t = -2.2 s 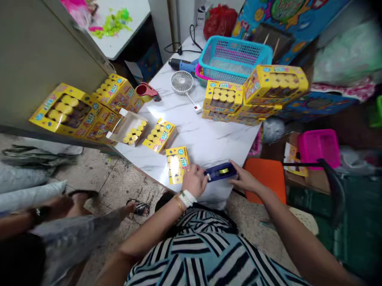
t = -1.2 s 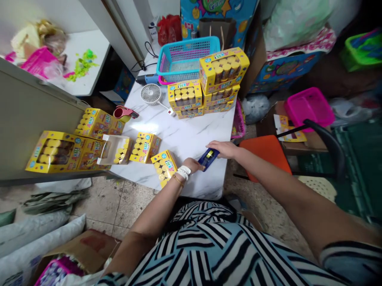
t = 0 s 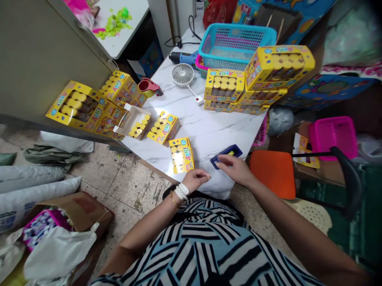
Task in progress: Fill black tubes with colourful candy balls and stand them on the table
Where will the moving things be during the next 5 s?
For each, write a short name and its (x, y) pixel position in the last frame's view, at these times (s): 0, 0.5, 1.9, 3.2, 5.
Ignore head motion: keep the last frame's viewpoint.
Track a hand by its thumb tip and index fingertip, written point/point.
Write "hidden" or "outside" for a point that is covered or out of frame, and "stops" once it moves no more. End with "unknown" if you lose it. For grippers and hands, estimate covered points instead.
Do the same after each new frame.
yellow candy tube box: (181, 155) (181, 155) (182, 155) (156, 139) (67, 106)
yellow candy tube box: (163, 127) (163, 127) (163, 127) (163, 127) (151, 129)
strip of clear tape: (211, 175) (188, 175) hidden hidden hidden
left hand: (210, 178)/(210, 179) (188, 180)/(188, 178) (185, 155)/(181, 155) (136, 150)/(136, 131) (67, 109)/(65, 98)
right hand: (217, 164)/(217, 156) (188, 175)/(190, 176) unknown

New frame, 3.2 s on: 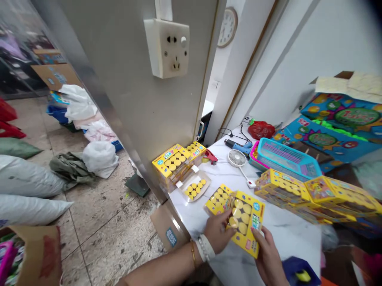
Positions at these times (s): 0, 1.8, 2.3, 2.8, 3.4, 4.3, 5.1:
yellow candy tube box: (245, 222) (175, 159) (176, 157) (177, 158) (181, 162) stops
yellow candy tube box: (218, 200) (214, 195) (212, 144) (221, 143) stops
yellow candy tube box: (283, 188) (283, 188) (283, 188) (283, 188) (273, 181) (239, 232) (242, 231)
left hand: (234, 231)/(236, 209) (179, 164)/(178, 154) (178, 164)/(177, 155) (179, 163)/(179, 150) (249, 233)/(240, 216) (243, 216)/(233, 203) (307, 283)/(297, 280)
right hand: (253, 231)/(254, 226) (220, 189)/(234, 190) (224, 146)/(223, 146) unknown

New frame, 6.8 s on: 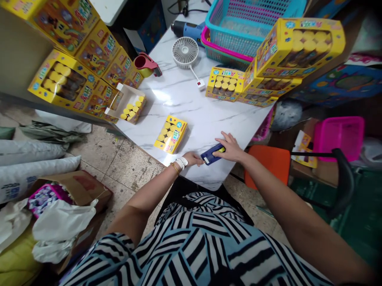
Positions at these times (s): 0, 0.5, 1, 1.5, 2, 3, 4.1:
strip of clear tape: hidden (198, 163) (189, 166) (180, 139) (179, 137) hidden hidden
left hand: (205, 163)/(200, 165) (199, 165)/(196, 167) (189, 168)/(188, 167) (176, 143)/(176, 142) (176, 139)/(176, 134) (179, 136)/(175, 131) (204, 164)/(201, 166)
right hand: (215, 155)/(216, 140) (213, 147)/(212, 144) (189, 163)/(192, 165) (181, 141)/(184, 143) (181, 137)/(184, 141) unknown

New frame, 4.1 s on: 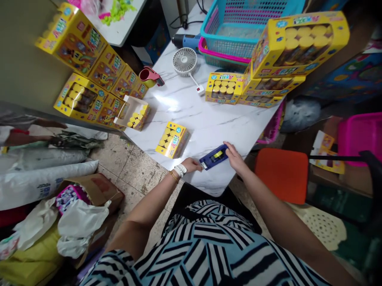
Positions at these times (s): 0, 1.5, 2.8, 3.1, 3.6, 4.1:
yellow candy tube box: (300, 43) (235, 66) (168, 134) (161, 137) (156, 135) (156, 135)
strip of clear tape: hidden (165, 162) (149, 161) (145, 163) (156, 167) (169, 168)
left hand: (203, 169)/(201, 171) (164, 165)/(167, 165) (144, 160)/(153, 160) (142, 164)/(147, 164) (156, 169)/(160, 169) (166, 170)/(168, 167)
right hand: (226, 149)/(223, 142) (239, 80)/(235, 41) (161, 125)/(177, 120) (163, 136)/(175, 123) (153, 168)/(158, 166) (170, 166)/(172, 171)

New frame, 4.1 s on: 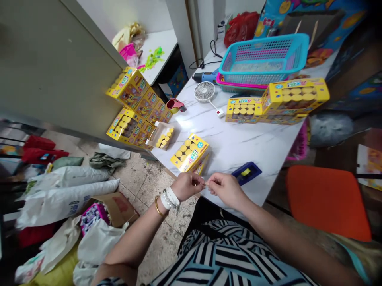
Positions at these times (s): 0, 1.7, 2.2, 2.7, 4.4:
yellow candy tube box: (190, 153) (190, 153) (182, 164) (109, 125) (108, 119)
left hand: (203, 187)/(204, 184) (182, 141)/(179, 141) (176, 162)/(178, 157) (85, 132)/(86, 126) (127, 126)/(124, 113)
right hand: (208, 182)/(209, 188) (201, 166)/(203, 166) unknown

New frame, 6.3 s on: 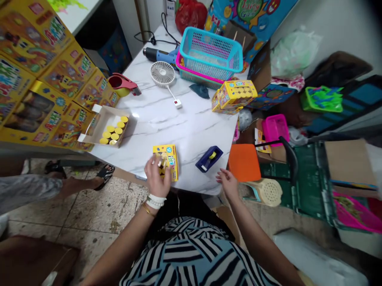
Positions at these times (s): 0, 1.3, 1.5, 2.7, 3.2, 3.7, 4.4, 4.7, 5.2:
left hand: (170, 169)/(164, 159) (205, 172)/(203, 174) (204, 173)/(202, 175) (175, 172)/(173, 170) (174, 163)/(169, 165) (172, 163)/(163, 160) (210, 164)/(206, 167) (209, 169)/(202, 175) (205, 174)/(200, 179)
right hand: (220, 172)/(219, 170) (211, 160)/(215, 142) (208, 161)/(216, 141) (181, 166)/(182, 168) unknown

